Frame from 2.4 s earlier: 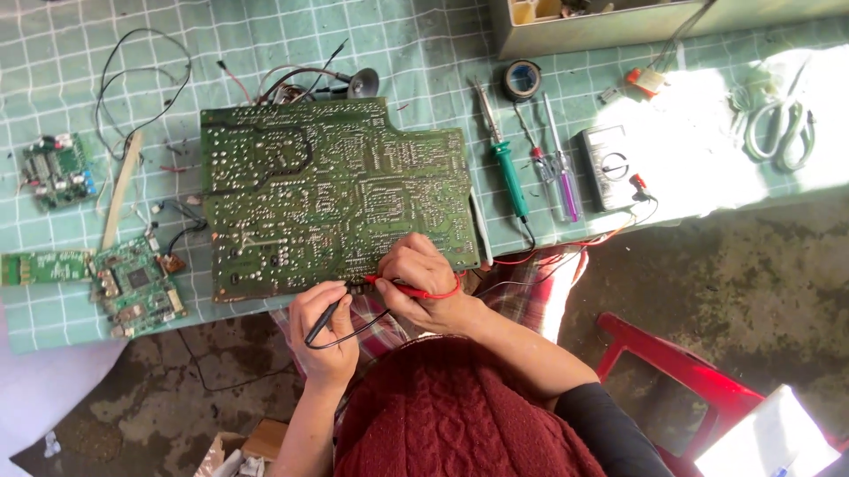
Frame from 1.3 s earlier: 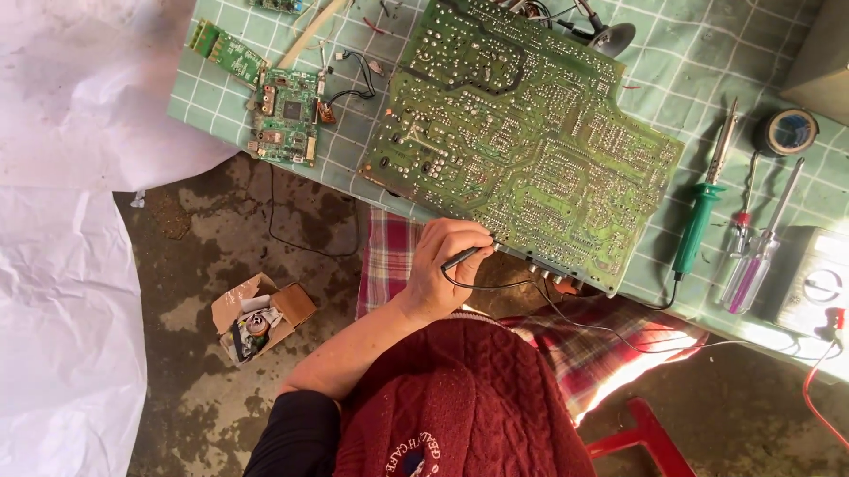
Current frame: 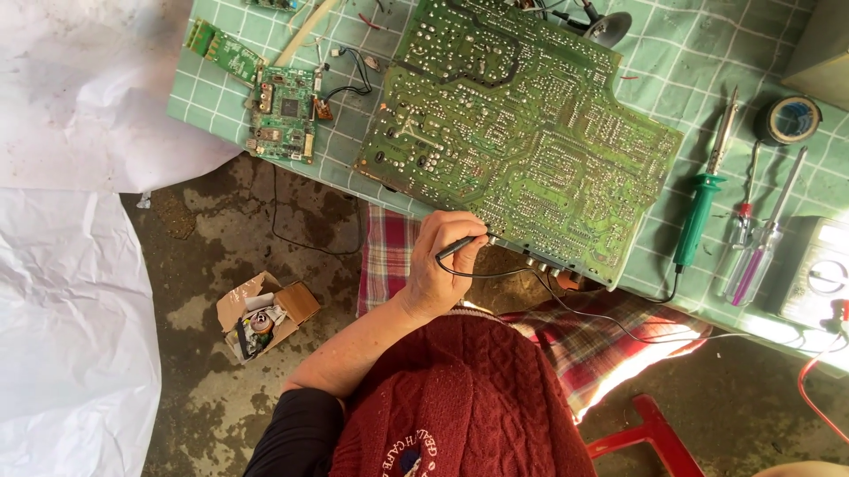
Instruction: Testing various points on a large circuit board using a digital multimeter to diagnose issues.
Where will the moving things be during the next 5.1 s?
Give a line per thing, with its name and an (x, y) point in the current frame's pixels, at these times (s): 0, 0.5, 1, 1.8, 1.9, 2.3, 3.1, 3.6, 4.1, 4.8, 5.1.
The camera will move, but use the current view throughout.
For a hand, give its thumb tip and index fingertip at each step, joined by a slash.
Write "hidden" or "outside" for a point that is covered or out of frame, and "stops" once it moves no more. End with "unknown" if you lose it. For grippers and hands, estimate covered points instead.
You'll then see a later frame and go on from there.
black multimeter probe: (455, 246) (458, 246) (455, 255) (461, 247) (461, 246) (459, 247) (462, 247) (459, 241) (461, 242) (471, 251) (474, 251)
red multimeter probe: hidden hidden outside (540, 268) (538, 266) (539, 265) (544, 267) (542, 263) (543, 264) (558, 274) (559, 272)
left hand: (483, 236)/(482, 232) (488, 238)/(488, 235) (482, 247)/(484, 238) (491, 237)/(491, 235) (491, 237)/(491, 235) (492, 237)/(490, 235) (495, 237)/(493, 235) (487, 235)/(493, 229) (492, 236)/(495, 234) (504, 244)/(505, 242) (506, 242)/(510, 241)

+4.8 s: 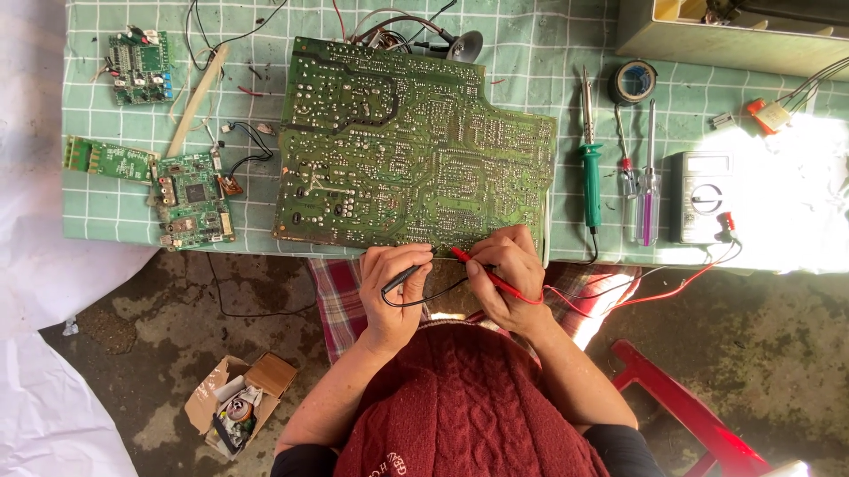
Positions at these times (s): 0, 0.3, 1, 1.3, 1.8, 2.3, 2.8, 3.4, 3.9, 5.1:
black multimeter probe: (402, 277) (405, 276) (409, 280) (409, 280) (413, 286) (424, 283) (410, 277) (369, 285) (373, 276) (379, 280)
red multimeter probe: (484, 272) (484, 270) (484, 271) (484, 271) (509, 276) stops
left hand: (429, 262)/(429, 259) (431, 259)/(434, 257) (435, 263)/(437, 259) (433, 263)/(436, 261) (439, 268)/(442, 264) (451, 263)/(451, 262) (437, 259)/(438, 255) (393, 262)/(395, 261) (399, 255)/(399, 254) (401, 258)/(401, 259)
right hand: (470, 263)/(473, 265) (469, 262)/(473, 265) (469, 263)/(473, 267) (470, 264)/(474, 267) (495, 264)/(498, 269) stops

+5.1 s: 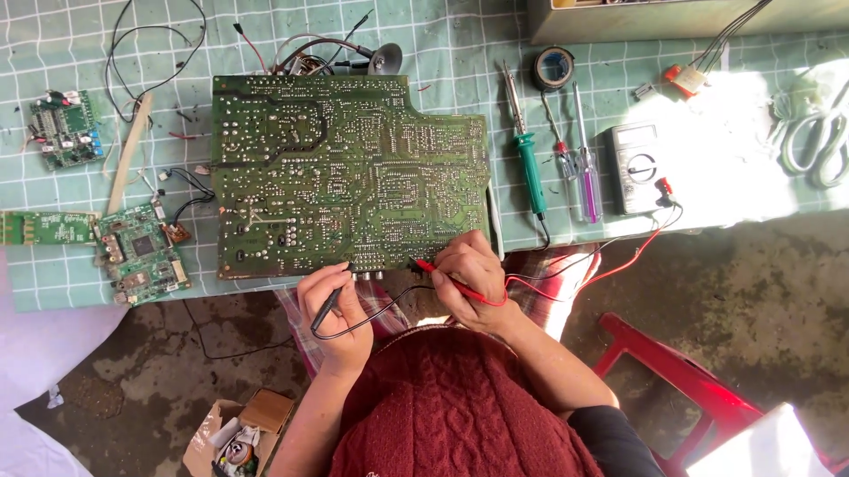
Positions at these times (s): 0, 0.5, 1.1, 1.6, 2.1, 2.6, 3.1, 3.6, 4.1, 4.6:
black multimeter probe: (328, 305) (311, 320) (307, 312) stops
red multimeter probe: (450, 280) (448, 281) (448, 282) (448, 283) (447, 283) (447, 283) (448, 282) (508, 287) (521, 285) (523, 282)
left hand: (346, 279)/(347, 280) (330, 291)/(333, 291) (327, 287)/(330, 285) (332, 287)/(335, 287) stops
right hand: (435, 274)/(439, 278) (433, 278)/(438, 280) (434, 277)/(440, 280) (434, 277)/(440, 280) (433, 277)/(440, 280) (433, 277)/(439, 281) (432, 276)/(438, 280) (499, 278)/(502, 281) (511, 266)/(513, 274) (514, 266)/(514, 272)

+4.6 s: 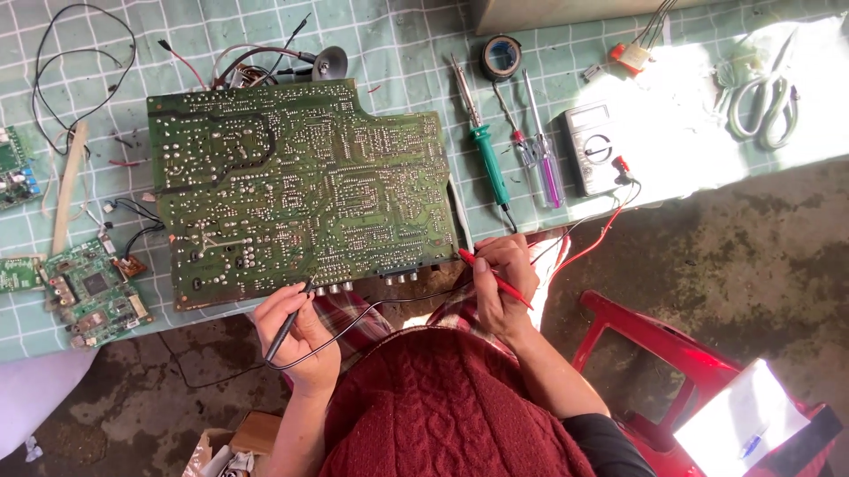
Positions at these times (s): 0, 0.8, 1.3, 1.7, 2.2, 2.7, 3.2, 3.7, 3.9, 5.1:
black multimeter probe: (283, 333) (288, 335) (315, 315) (319, 310) (315, 308) stops
red multimeter probe: (494, 276) (471, 287) (397, 280) (390, 278) (391, 275) (391, 274) (394, 279) stops
left hand: (306, 302)/(303, 302) (312, 303)/(310, 304) (338, 287)/(336, 285) (340, 281)/(338, 280) stops
right hand: (483, 261)/(485, 267) (458, 277)/(462, 280) (378, 271)/(385, 273) (371, 272)/(378, 273) (371, 271)/(379, 273) (370, 271)/(377, 273) (374, 274)/(384, 276) stops

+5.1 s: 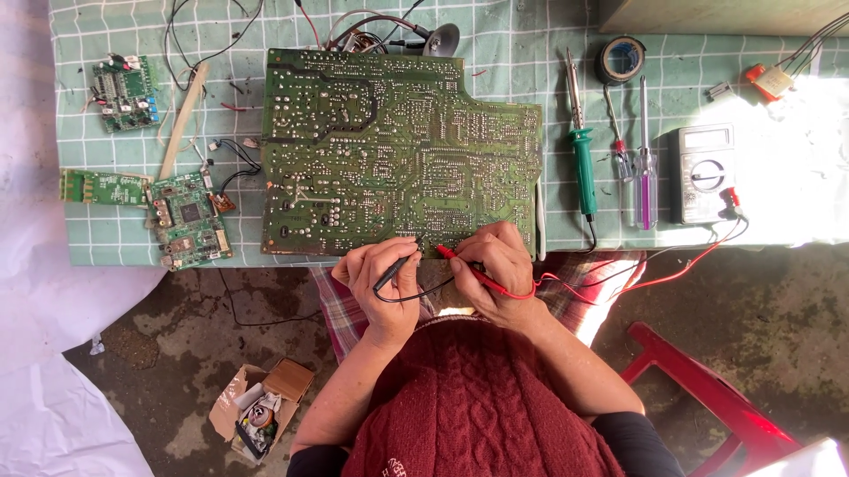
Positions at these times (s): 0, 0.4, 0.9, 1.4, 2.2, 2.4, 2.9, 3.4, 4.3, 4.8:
black multimeter probe: (390, 273) (358, 287) (360, 280) (364, 276) (367, 277) (368, 279) (378, 282) (382, 277) (386, 281) (371, 283)
red multimeter probe: (471, 269) (482, 267) (445, 260) (438, 260) (440, 261) (439, 261) (458, 264) (456, 264) (454, 264) (464, 270)
left hand: (417, 252)/(415, 250) (384, 264)/(383, 264) (385, 255)/(385, 254) (388, 251)/(389, 251) (390, 253)/(391, 253) (390, 253)/(391, 255) (402, 257)/(403, 258) (405, 254)/(407, 252) (409, 257)/(410, 256) (398, 259)/(398, 258)
right hand: (451, 260)/(459, 264) (462, 254)/(467, 260) (422, 248)/(431, 250) (417, 250)/(425, 253) (415, 252)/(426, 256) (415, 252)/(426, 256) (441, 253)/(447, 258) (434, 253)/(442, 260) (433, 253)/(443, 258) (443, 258)/(452, 266)

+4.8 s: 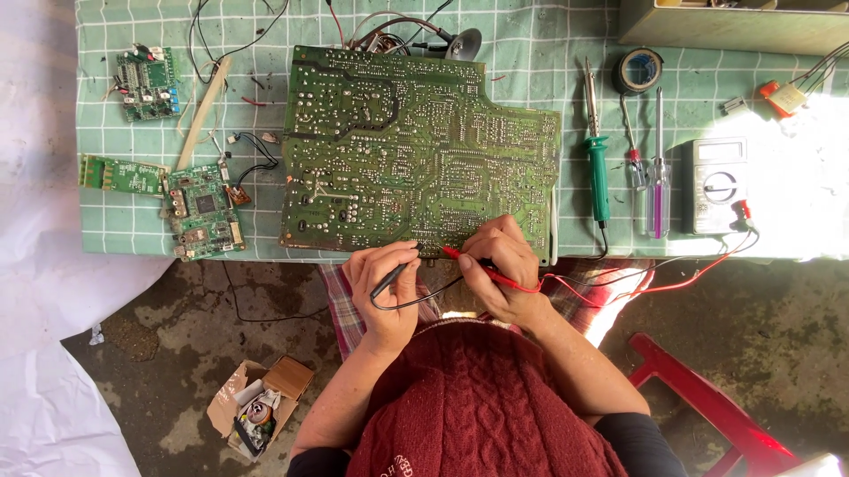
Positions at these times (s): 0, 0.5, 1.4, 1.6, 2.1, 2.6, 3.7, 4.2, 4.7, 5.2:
black multimeter probe: (389, 278) (395, 284) (398, 284) (399, 283) (400, 280) (422, 283) (442, 272) (441, 272) (448, 278) (455, 275)
red multimeter probe: (482, 269) (474, 270) (473, 268) (472, 268) (474, 272) (521, 273) (517, 267) (519, 268) (537, 277) (529, 273)
left hand: (416, 256)/(417, 255) (419, 263)/(419, 262) (422, 262)/(422, 260) (423, 261)/(422, 259) (424, 262)/(423, 257) (449, 262)/(449, 258) (468, 251)/(467, 250) (468, 253)/(468, 252) (477, 258)/(476, 257) (482, 255)/(483, 254)
right hand: (462, 257)/(470, 265) (452, 258)/(460, 264) (453, 257)/(460, 264) (450, 258)/(458, 264) (454, 261)/(461, 268) (503, 258)/(509, 261) (502, 256)/(505, 260) (503, 255)/(507, 259) (522, 261)/(524, 267) (517, 260)/(519, 265)

